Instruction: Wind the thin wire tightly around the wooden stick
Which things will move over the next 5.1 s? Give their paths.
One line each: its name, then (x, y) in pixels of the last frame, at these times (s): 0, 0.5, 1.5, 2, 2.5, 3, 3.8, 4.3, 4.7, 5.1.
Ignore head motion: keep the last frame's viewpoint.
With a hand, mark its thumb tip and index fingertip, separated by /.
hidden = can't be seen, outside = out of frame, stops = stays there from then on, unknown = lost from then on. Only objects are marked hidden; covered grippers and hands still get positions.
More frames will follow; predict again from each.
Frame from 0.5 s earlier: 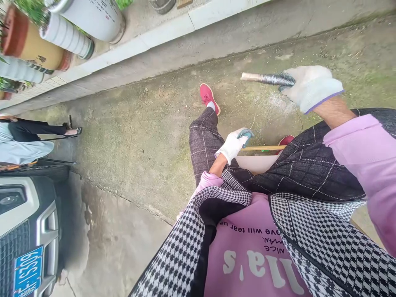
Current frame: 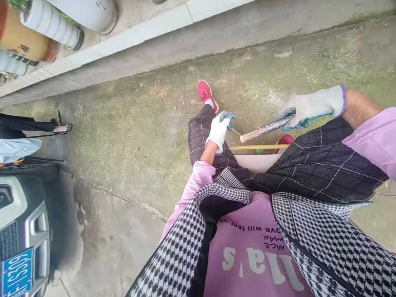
wooden stick with thick silver wire coil: (267, 129) (244, 94) (243, 102) (255, 128) (247, 99) (257, 125) (253, 85) (259, 126) (252, 125) (247, 116)
thin silver wire: (244, 121) (240, 108) (241, 112) (242, 111) (243, 109) (245, 108) (248, 106) hidden hidden hidden
left hand: (234, 115)/(233, 118) (240, 123)/(241, 123) (242, 126)/(249, 125) (237, 123)/(242, 121) (244, 121)/(247, 120) (236, 125)/(240, 124) (243, 123)/(248, 121) (242, 124)/(248, 123) (243, 122)/(247, 120) (244, 129)/(250, 129)
right hand: (279, 120)/(277, 118) (249, 106)/(248, 105) (249, 114)/(249, 112) (269, 130)/(269, 130) (250, 113)/(251, 108) (271, 125)/(271, 125) (255, 104)/(255, 100) (271, 127)/(271, 126) (264, 131)/(261, 129) (259, 120)/(258, 118)

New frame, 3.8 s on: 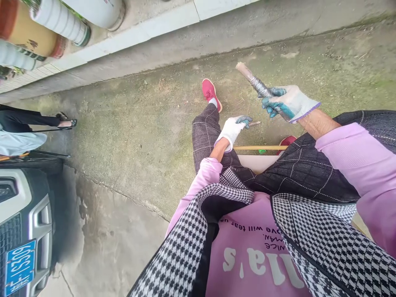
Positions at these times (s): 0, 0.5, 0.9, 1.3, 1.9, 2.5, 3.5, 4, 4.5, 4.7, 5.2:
wooden stick with thick silver wire coil: (258, 85) (263, 125) (257, 124) (252, 116) (260, 125) (254, 103) (251, 80) (254, 80) stops
pale wooden stick: (251, 125) (251, 125) (251, 125) (251, 125) (251, 125) (251, 125) (251, 125) (228, 108) (226, 100) (225, 94) (236, 98)
left hand: (246, 123)/(252, 121) (246, 124)/(252, 123) (247, 122)/(251, 120) (247, 129)/(254, 129) (246, 122)/(247, 121) (245, 124)/(250, 125) (268, 135)/(274, 129) (278, 139)/(285, 136) (283, 142)/(287, 142) (274, 140)/(277, 142) (248, 110)/(247, 113)
right hand: (260, 104)/(260, 100) (275, 128)/(276, 126) (268, 132)/(265, 130) (264, 120)/(262, 119) (273, 128)/(270, 129) (265, 110)/(266, 107) (265, 86)/(266, 85) (248, 129)/(244, 124) unknown

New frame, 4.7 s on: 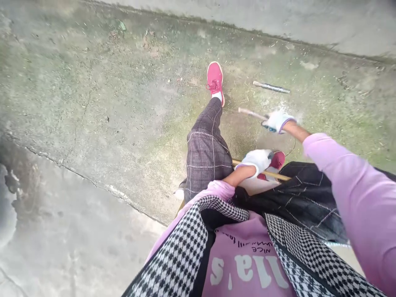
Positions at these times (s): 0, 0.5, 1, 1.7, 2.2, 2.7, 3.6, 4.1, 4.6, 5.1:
pale wooden stick: (256, 115) (265, 120) (243, 100) (279, 104) (231, 147) (230, 149) (235, 162) (231, 171) (226, 170) (243, 175)
thin silver wire: hidden hidden hidden hidden (250, 140) (253, 142) (270, 134) (270, 134) (262, 138) (252, 162)
left hand: (272, 160)/(273, 162) (259, 125)/(256, 126) (256, 100)/(248, 102) (291, 119)/(283, 108) (252, 144)/(246, 137) (240, 132)/(238, 131) (260, 173)/(244, 135) (235, 149)/(241, 151) (208, 141)/(240, 155) (252, 161)/(250, 169)
right hand: (261, 126)/(264, 126) (261, 139)/(266, 137) (264, 118)/(259, 109) (304, 90)/(300, 82) (258, 142)/(254, 144) (270, 151)/(266, 150) (293, 121)/(291, 127) (305, 120)/(302, 124) (289, 127)/(295, 134) (273, 178)/(256, 153)

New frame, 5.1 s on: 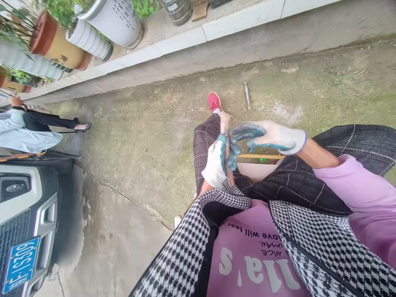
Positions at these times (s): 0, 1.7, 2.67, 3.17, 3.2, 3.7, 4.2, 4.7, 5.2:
pale wooden stick: (226, 148) (201, 148) (226, 154) (250, 163) (249, 164) (224, 141) (238, 159) (232, 145) (236, 149)
thin silver wire: (230, 136) (237, 129) (229, 144) (252, 152) (252, 151) (233, 139) (244, 150) (237, 142) (240, 144)
left hand: (222, 130)/(233, 144) (186, 132)/(206, 128) (222, 138)/(231, 146) (250, 170)/(250, 167) (248, 171)/(249, 166) (230, 144)/(230, 145) (239, 160)/(237, 159) (241, 158)/(237, 154) (238, 155)/(236, 149)

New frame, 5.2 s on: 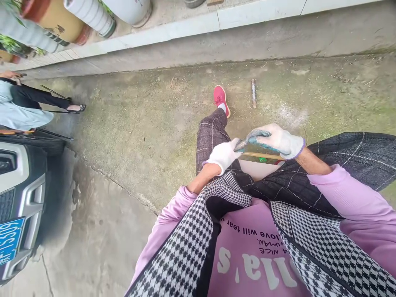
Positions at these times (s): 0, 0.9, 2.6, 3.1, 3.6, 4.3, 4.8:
pale wooden stick: (239, 146) (239, 142) (256, 157) (238, 135) (240, 142) (246, 135) (236, 133)
thin silver wire: (244, 142) (244, 140) (254, 152) (242, 132) (243, 138) (250, 132) (242, 131)
left hand: (242, 152)/(239, 146) (241, 150)/(238, 148) (246, 164)/(245, 165) (239, 145)/(238, 145) (253, 154)/(244, 154) (244, 144)/(244, 146) (230, 142)/(229, 136)
right hand: (250, 142)/(246, 145) (247, 142)/(243, 144) (253, 142)/(252, 147) (243, 142)/(237, 144) (242, 145)/(245, 145) (246, 137)/(249, 139) (248, 140)/(242, 141)

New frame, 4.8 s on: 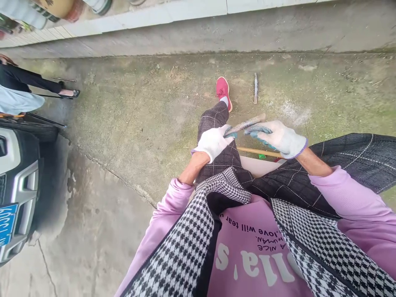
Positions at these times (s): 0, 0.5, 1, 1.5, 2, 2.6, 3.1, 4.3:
pale wooden stick: (239, 128) (254, 154) (243, 125) (256, 149) (240, 126) (251, 157) (244, 128) (253, 154)
thin silver wire: (245, 126) (255, 150) (250, 123) (260, 147) (247, 124) (253, 153) (250, 127) (256, 152)
left hand: (231, 137)/(230, 131) (242, 159)/(241, 159) (240, 136)/(237, 131) (246, 157)/(246, 153) (231, 136)/(231, 126) (244, 162)/(244, 160) (239, 138)/(239, 135) (244, 161)/(244, 160)
right hand: (251, 136)/(244, 137) (253, 141)/(251, 144) (250, 134)/(247, 137) (257, 141)/(257, 143) (250, 134)/(248, 137) (253, 140)/(249, 143) (250, 139)/(246, 141) (256, 140)/(254, 144)

